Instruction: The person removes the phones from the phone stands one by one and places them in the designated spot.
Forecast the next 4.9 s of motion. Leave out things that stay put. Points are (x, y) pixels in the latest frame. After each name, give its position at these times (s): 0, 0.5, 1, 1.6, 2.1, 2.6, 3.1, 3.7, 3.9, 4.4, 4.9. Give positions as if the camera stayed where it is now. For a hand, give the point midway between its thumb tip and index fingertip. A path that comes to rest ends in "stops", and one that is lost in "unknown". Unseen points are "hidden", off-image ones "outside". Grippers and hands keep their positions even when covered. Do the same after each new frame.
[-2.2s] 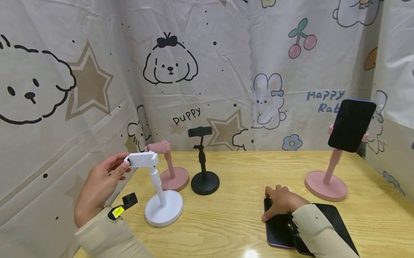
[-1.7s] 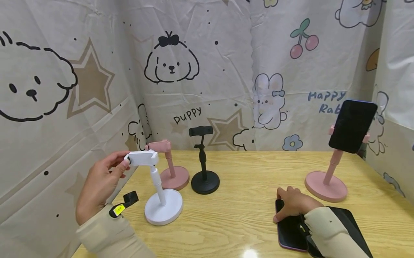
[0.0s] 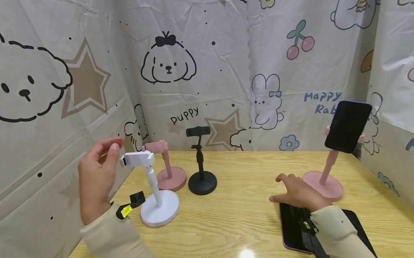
blue-edged smartphone: (348, 127) (348, 127) (348, 127) (348, 127) (348, 127) (348, 127) (349, 127) (348, 127) (348, 127) (336, 128) (316, 123)
tall pink phone stand: (327, 170) (327, 170) (327, 170) (327, 170) (327, 170) (327, 170) (335, 170) (334, 170) (333, 170) (322, 170) (301, 164)
left hand: (118, 142) (141, 136) (186, 139) (243, 137) (290, 118) (314, 118) (319, 121) (321, 121) (321, 121) (311, 121) (293, 119)
right hand: (266, 188) (274, 160) (304, 143) (338, 136) (348, 136) (348, 136) (346, 136) (345, 138) (344, 138) (336, 136) (317, 134)

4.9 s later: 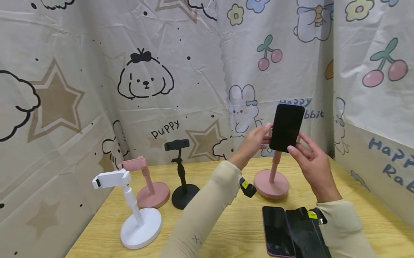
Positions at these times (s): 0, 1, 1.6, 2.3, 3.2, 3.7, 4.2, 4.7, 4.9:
blue-edged smartphone: (287, 128) (241, 142) (230, 158) (221, 175) stops
tall pink phone stand: (274, 168) (236, 190) (226, 204) (217, 223) stops
left hand: (266, 125) (224, 147) (212, 169) (202, 190) (201, 194) (201, 194) (202, 191) (199, 190) (198, 190)
right hand: (287, 139) (249, 155) (239, 167) (232, 184) (232, 187) (232, 188) (231, 183) (226, 167) (224, 165)

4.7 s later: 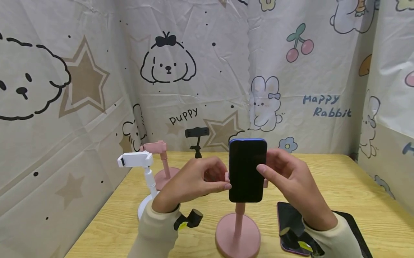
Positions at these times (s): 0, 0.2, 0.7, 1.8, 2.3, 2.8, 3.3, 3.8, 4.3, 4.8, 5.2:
blue-edged smartphone: (247, 171) (247, 171) (247, 171) (249, 171) (249, 173) (250, 174) (251, 177) (251, 178) (250, 180) (246, 182) (256, 180)
right hand: (253, 160) (251, 158) (248, 160) (248, 158) (249, 160) (250, 162) (251, 162) (252, 164) (250, 166) (245, 169) (256, 165)

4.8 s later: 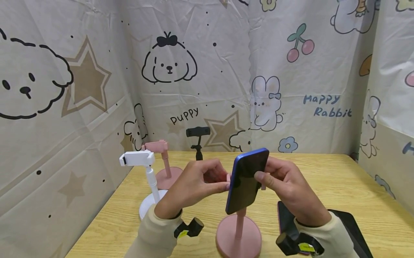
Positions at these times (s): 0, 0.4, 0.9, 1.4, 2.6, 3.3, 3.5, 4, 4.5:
blue-edged smartphone: (246, 181) (257, 179) (295, 148) (283, 153) (263, 188) (263, 201) (263, 202) (264, 209) (265, 215)
tall pink phone stand: (241, 218) (241, 218) (238, 214) (226, 202) (201, 188) (198, 188) stops
left hand: (225, 181) (228, 178) (225, 178) (211, 169) (185, 155) stops
right hand: (246, 168) (256, 164) (293, 141) (284, 144) (258, 167) (257, 181) (258, 183) (257, 190) (257, 196)

